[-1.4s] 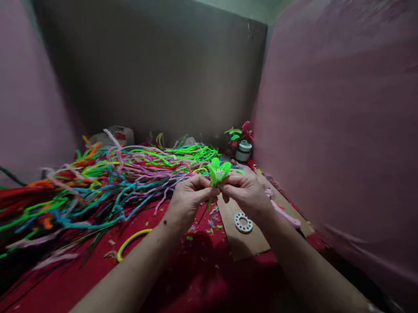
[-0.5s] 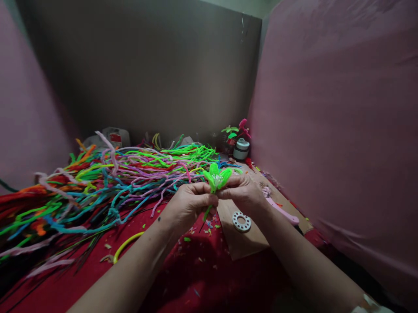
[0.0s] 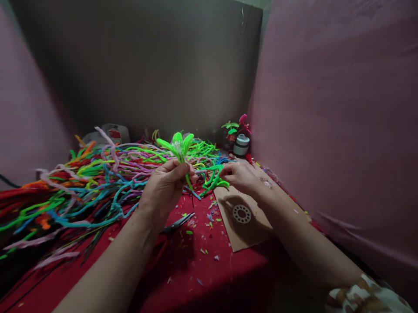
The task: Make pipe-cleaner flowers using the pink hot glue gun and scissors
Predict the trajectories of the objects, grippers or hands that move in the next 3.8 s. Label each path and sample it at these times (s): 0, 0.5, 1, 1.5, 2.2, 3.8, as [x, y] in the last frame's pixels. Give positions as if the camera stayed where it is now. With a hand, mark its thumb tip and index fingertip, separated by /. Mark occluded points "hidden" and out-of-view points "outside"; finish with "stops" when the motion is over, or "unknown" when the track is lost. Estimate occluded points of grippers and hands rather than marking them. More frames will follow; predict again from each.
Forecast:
green pipe-cleaner flower: [178, 150] [186, 155] [202, 165] [205, 166] [197, 163] [197, 162]
pink hot glue gun: [267, 183] [267, 183] [267, 183] [267, 183] [267, 183] [243, 194]
green pipe-cleaner petal: [221, 183] [221, 172] [217, 170] [220, 171] [217, 167] [212, 168]
left hand: [193, 165]/[187, 169] [196, 167]/[192, 169] [210, 177]/[207, 176] [214, 179]/[210, 177] [208, 176]/[195, 176] [208, 176]/[197, 177]
right hand: [227, 178]/[220, 180] [229, 173]/[228, 174] [224, 167]/[223, 166] [226, 169]/[227, 168] [255, 189]/[250, 177] [238, 207]/[232, 203]

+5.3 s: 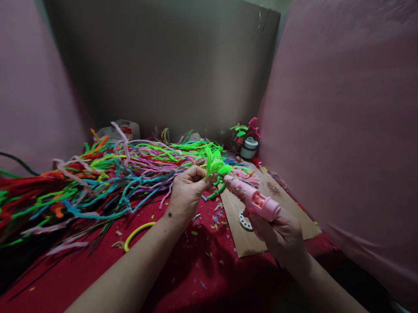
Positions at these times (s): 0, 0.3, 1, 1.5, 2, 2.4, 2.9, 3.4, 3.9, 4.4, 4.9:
green pipe-cleaner flower: [212, 162] [212, 162] [206, 160] [206, 160] [214, 167] [217, 167] [222, 168] [224, 169] [225, 173] [223, 175] [203, 158]
pink hot glue gun: hidden [255, 201] [264, 202] [275, 197] [285, 203] stops
green pipe-cleaner petal: [224, 170] [224, 171] [223, 167] [225, 167] [236, 172] [238, 170] [233, 164] [235, 166] [235, 170] [232, 171] hidden
left hand: [219, 177]/[209, 180] [220, 177]/[209, 181] [218, 174]/[206, 176] [218, 175]/[205, 174] [226, 182]/[215, 181] [230, 181]/[221, 180] [229, 187]/[223, 184] [229, 187]/[225, 188] [230, 194]/[224, 194] [227, 196]/[229, 191] [214, 172]/[206, 173]

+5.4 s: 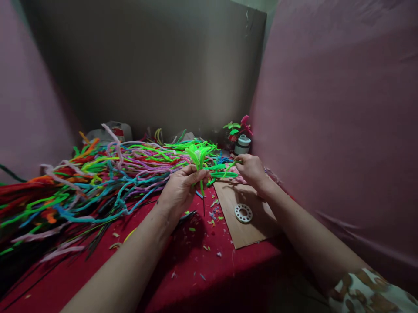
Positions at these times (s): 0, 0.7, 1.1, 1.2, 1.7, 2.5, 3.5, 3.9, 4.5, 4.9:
green pipe-cleaner flower: [199, 158] [208, 168] [213, 168] [213, 168] [214, 169] [211, 169] [204, 162] stops
pink hot glue gun: [277, 195] [277, 195] [277, 195] [277, 195] [277, 195] [277, 195] [278, 186] [267, 186] [255, 186] [253, 186]
green pipe-cleaner petal: [229, 167] [221, 171] [224, 172] [225, 171] [225, 172] [226, 171] [222, 166] stops
left hand: [209, 171]/[200, 171] [218, 179]/[215, 175] [222, 182]/[220, 179] [222, 184]/[221, 179] [223, 184]/[220, 180] [218, 181]/[216, 179] [214, 175]/[209, 176] stops
right hand: [238, 163]/[233, 161] [226, 173]/[220, 163] [221, 177]/[223, 175] [222, 178]/[223, 176] [222, 175]/[222, 176] [223, 177]/[224, 175] [276, 194]/[273, 187] [269, 202]/[252, 199] [251, 201]/[244, 194] [250, 201]/[243, 197]

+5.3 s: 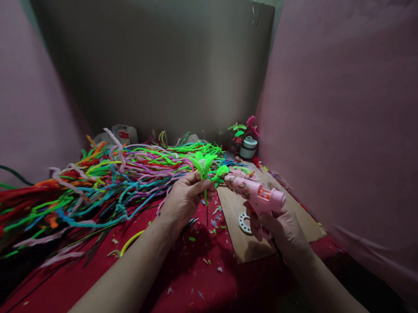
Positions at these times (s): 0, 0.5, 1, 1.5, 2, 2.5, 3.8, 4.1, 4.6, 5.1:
green pipe-cleaner flower: [203, 166] [203, 166] [203, 166] [203, 166] [201, 165] [204, 167] [218, 172] [222, 176] [224, 179] [228, 183]
pink hot glue gun: [259, 197] [258, 196] [257, 196] [259, 197] [272, 197] [276, 197] [287, 203] stops
green pipe-cleaner petal: [221, 171] [221, 171] [222, 171] [222, 171] [222, 170] [225, 170] [240, 174] [241, 178] [240, 179] [243, 184]
left hand: [214, 182]/[207, 182] [214, 181]/[208, 181] [214, 182]/[208, 182] [214, 182]/[208, 181] [212, 181]/[206, 180] [215, 182]/[208, 182] [222, 193]/[218, 194] [227, 197]/[220, 199] [230, 203]/[222, 205] [231, 207]/[220, 207]
right hand: [254, 213]/[247, 207] [251, 211]/[244, 199] [250, 210]/[239, 191] [252, 211]/[242, 189] [273, 207]/[269, 196] [273, 199]/[269, 194] [224, 190]/[225, 192] [223, 193]/[225, 195] [224, 197]/[228, 196] [222, 199]/[224, 205]

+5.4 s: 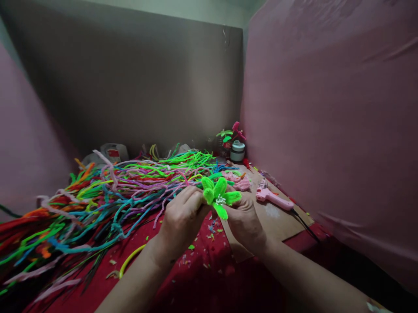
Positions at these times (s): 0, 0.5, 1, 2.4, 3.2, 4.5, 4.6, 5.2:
green pipe-cleaner flower: [218, 196] [215, 184] [200, 209] [202, 182] [205, 180] [205, 186] [206, 186] [203, 195]
green pipe-cleaner petal: [233, 197] [228, 185] hidden hidden hidden hidden hidden hidden
left hand: [211, 201]/[210, 212] [205, 201]/[212, 202] [208, 197]/[208, 202] [210, 198]/[205, 192] [174, 193]/[175, 210] [184, 193]/[194, 179] [183, 197]/[193, 182] [206, 177]/[206, 171]
right hand: [213, 205]/[214, 207] [214, 193]/[214, 208] [204, 218]/[208, 233] [203, 204]/[201, 202] [206, 195]/[207, 197] [208, 195]/[205, 203] [208, 195]/[206, 202] [205, 205]/[201, 208]

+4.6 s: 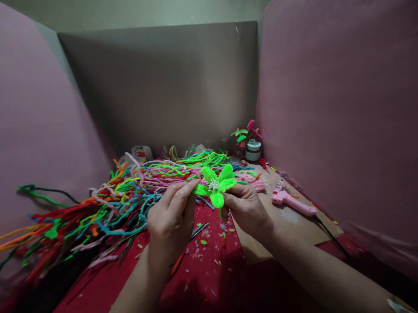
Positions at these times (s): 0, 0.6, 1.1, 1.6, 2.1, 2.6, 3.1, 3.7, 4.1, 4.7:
green pipe-cleaner flower: [216, 186] [212, 194] [213, 201] [216, 209] [214, 182] [214, 182] [188, 164] [203, 179] [194, 179] [192, 179]
white perforated ring spool: hidden hidden hidden hidden hidden hidden [257, 225] [248, 205] [216, 192] hidden
left hand: [194, 195]/[203, 182] [213, 178]/[214, 172] [213, 186]/[218, 186] [224, 189]/[228, 194] [216, 199]/[213, 200] [222, 198]/[217, 204] [197, 173]/[199, 173] [207, 187]/[210, 185] [200, 186]/[202, 185] [198, 187]/[200, 186]
right hand: [217, 195]/[216, 201] [215, 204]/[211, 207] [215, 209]/[213, 211] [213, 213]/[216, 221] [217, 193]/[215, 183] [216, 196]/[217, 185] [232, 197]/[228, 187] [247, 210]/[241, 187] [214, 197]/[213, 176] [212, 195]/[209, 203]

